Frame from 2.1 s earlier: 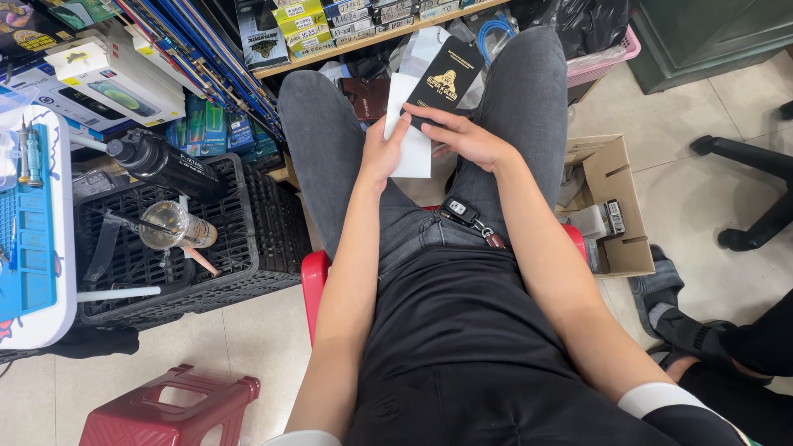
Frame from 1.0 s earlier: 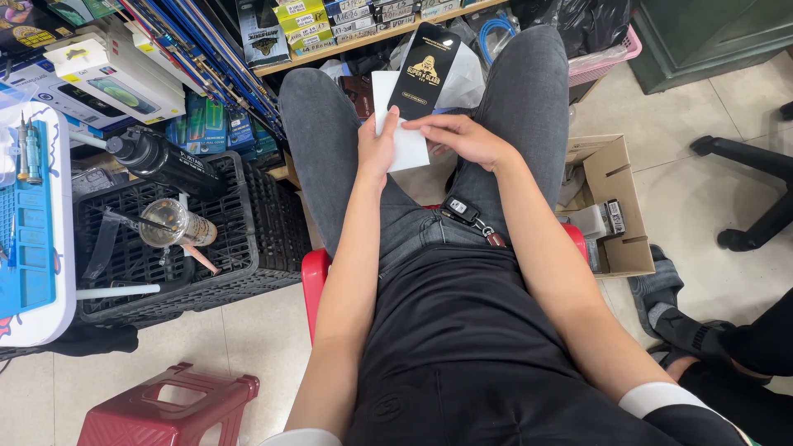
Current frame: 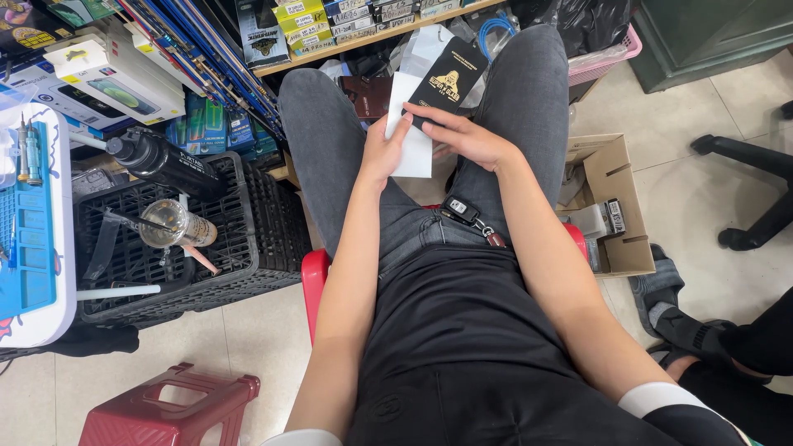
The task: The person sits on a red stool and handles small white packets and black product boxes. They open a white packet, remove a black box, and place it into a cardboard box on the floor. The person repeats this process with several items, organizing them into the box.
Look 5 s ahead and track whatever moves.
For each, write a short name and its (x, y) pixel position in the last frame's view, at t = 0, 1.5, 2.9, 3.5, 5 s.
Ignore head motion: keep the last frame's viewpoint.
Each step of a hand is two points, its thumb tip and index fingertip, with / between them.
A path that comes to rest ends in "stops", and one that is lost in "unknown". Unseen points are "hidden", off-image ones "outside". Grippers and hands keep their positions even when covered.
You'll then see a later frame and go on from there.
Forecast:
black screen protector with gold logo: (445, 82) (453, 95) (428, 69) (449, 86) (449, 83)
left hand: (409, 114)/(416, 115) (421, 113)/(421, 131) (402, 103)/(407, 117) (416, 110)/(419, 123) (415, 112)/(418, 128)
right hand: (424, 126)/(405, 107) (467, 79)/(484, 45) (421, 124)/(406, 120) (469, 75)/(483, 42) (421, 128)/(408, 104)

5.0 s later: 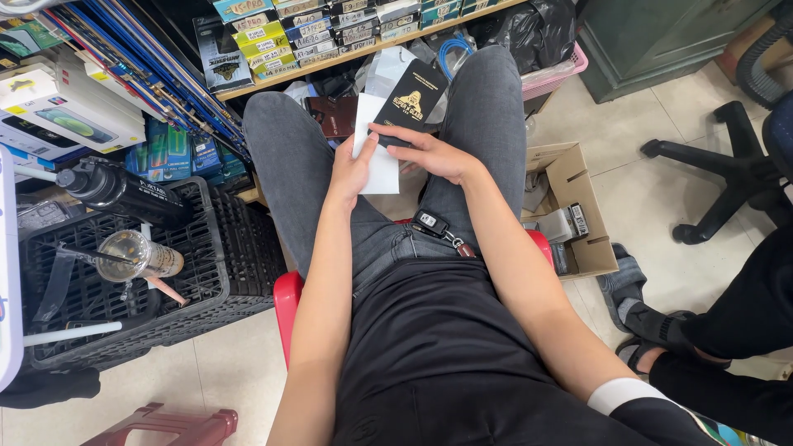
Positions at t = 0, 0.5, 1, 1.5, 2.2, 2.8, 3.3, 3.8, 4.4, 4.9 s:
black screen protector with gold logo: (410, 103) (415, 114) (409, 100) (402, 101) (402, 100) (376, 86) (402, 102) (401, 99) (411, 107) (409, 115)
white paper sleeve: (378, 155) (383, 158) (378, 153) (375, 150) (375, 150) (361, 144) (375, 151) (373, 151) (379, 154) (379, 155)
left hand: (379, 131)/(383, 146) (389, 133)/(389, 150) (378, 128)/(383, 143) (370, 130)/(377, 129) (369, 130)/(374, 129) (357, 121)/(365, 132) (374, 127)/(379, 142) (373, 128)/(379, 143) (382, 131)/(385, 149) (383, 131)/(386, 145)
right hand: (386, 146)/(372, 124) (424, 97)/(433, 65) (390, 139)/(375, 122) (411, 109)/(410, 78) (418, 100)/(416, 77) (387, 147)/(371, 132) (419, 102)/(425, 72) (384, 146)/(370, 124) (400, 122)/(399, 89) (414, 108)/(414, 77)

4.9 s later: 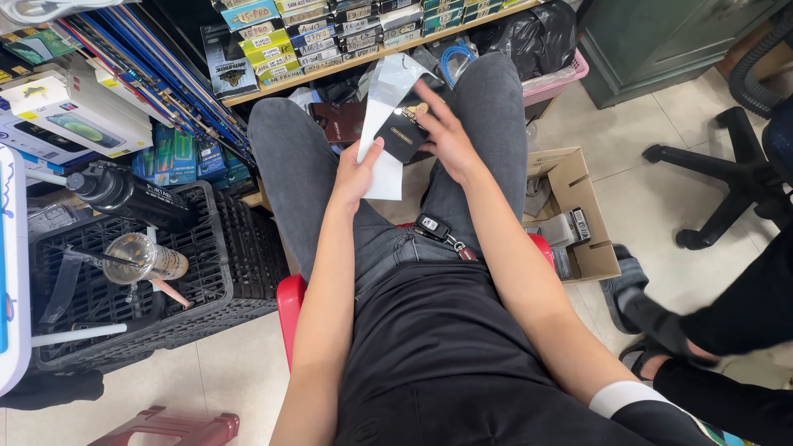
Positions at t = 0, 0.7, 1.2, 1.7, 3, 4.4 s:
black screen protector with gold logo: (411, 120) (416, 110) (417, 110) (428, 86) (409, 104) hidden
white paper sleeve: (382, 160) (389, 160) (385, 169) (392, 172) (391, 173) (385, 170)
right hand: (416, 114)/(416, 83) (416, 113)/(417, 99) (421, 111)/(425, 98) (436, 99)/(436, 87) (414, 116)/(414, 96) (397, 132)/(391, 125)

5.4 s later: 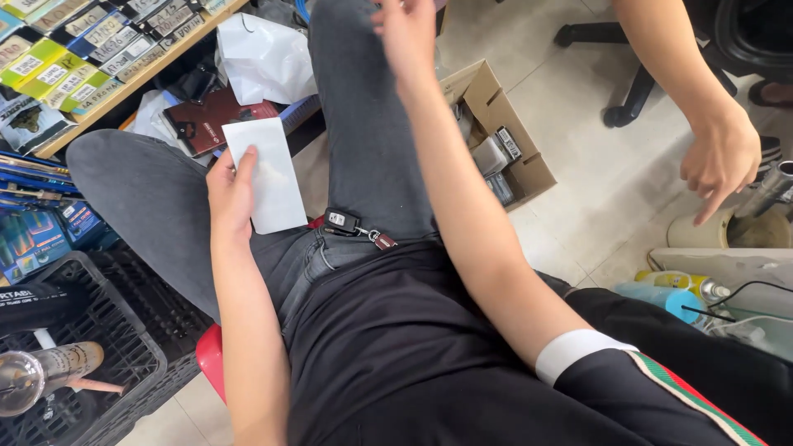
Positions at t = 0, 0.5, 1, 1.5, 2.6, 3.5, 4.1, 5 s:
white paper sleeve: (266, 175) (267, 170) (276, 170) (280, 171) (317, 189) hidden hidden hidden
stack of white sleeves: (489, 155) (490, 153) (491, 151) (492, 151) (356, 178) (281, 174) (221, 196) (49, 248)
anti-static screen protector box with green logo: (508, 144) (508, 144) (508, 144) (508, 144) (508, 144) (508, 161) (407, 77) (181, 169)
left hand: (252, 149)/(259, 140) (256, 143)/(258, 138) (264, 143)/(266, 138) (288, 154)/(276, 145) (304, 160)/(335, 157) (257, 142)/(287, 134) (179, 156)/(195, 157) outside
right hand: outside (477, 146)/(493, 140) (488, 169)/(501, 158) (501, 164)/(500, 158) (390, 153)/(376, 143) (510, 174)/(520, 167) (408, 99)/(426, 105) (183, 217)/(142, 143)

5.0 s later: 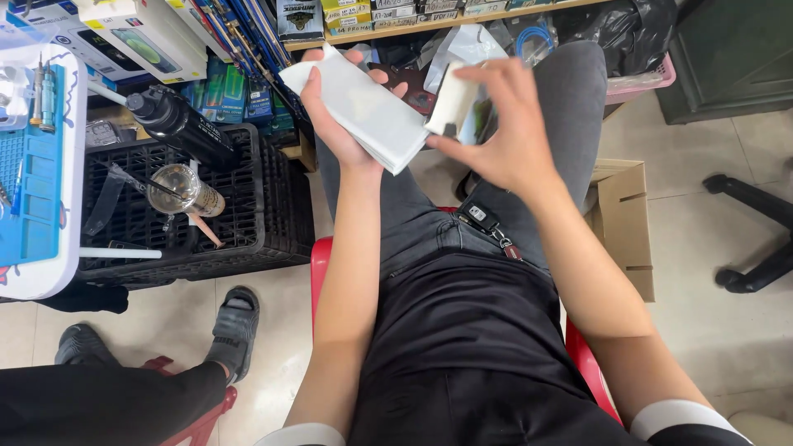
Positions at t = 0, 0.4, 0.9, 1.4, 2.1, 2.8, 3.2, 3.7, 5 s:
stack of white sleeves: (357, 107) (408, 114) (423, 112) (442, 112) (485, 110) hidden hidden hidden hidden
anti-static screen protector box with green logo: (458, 105) (472, 151) (470, 154) (482, 152) (504, 137) (507, 133) (503, 133) (499, 135) (485, 89)
left hand: (318, 75)/(329, 61) (386, 83)/(377, 64) (412, 84)/(396, 62) (435, 91)/(421, 61) (492, 121)/(498, 75) (502, 137)/(509, 96) (492, 140)/(505, 105) (489, 141)/(504, 110) (431, 82)/(417, 53)
right hand: (434, 138)/(461, 74) (441, 173)/(457, 117) (440, 181)/(458, 113) (449, 180)/(466, 109) (470, 152)/(495, 87) (481, 149)/(507, 79) (474, 154)/(498, 83) (473, 155)/(497, 83) (521, 119)/(517, 107)

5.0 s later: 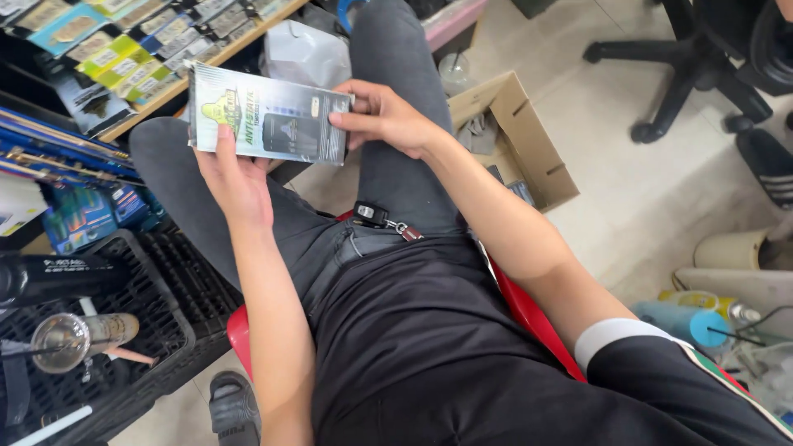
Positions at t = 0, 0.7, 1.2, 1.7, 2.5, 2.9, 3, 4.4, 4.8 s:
anti-static screen protector box with green logo: (269, 118) (519, 132) (505, 195) (509, 192) hidden hidden hidden hidden hidden
screen protector box with orange logo: (89, 102) (89, 102) (89, 102) (89, 102) (89, 102) (89, 102) (89, 102) (111, 148) (145, 178)
left hand: (227, 129)/(205, 103) (273, 136)/(284, 127) (281, 136)/(288, 127) (275, 138)/(287, 127) (183, 139)/(187, 125) (116, 140)/(132, 131) (102, 132)/(119, 124) (126, 163)/(149, 162) (155, 200)/(181, 196)
right hand: (335, 119)/(329, 108) (557, 128)/(562, 117) (520, 175)/(524, 167) (514, 183)/(517, 165) (510, 187)/(527, 177) (454, 117)/(460, 102) (426, 90)/(427, 74) (169, 111)/(149, 111) (169, 51)/(133, 55)

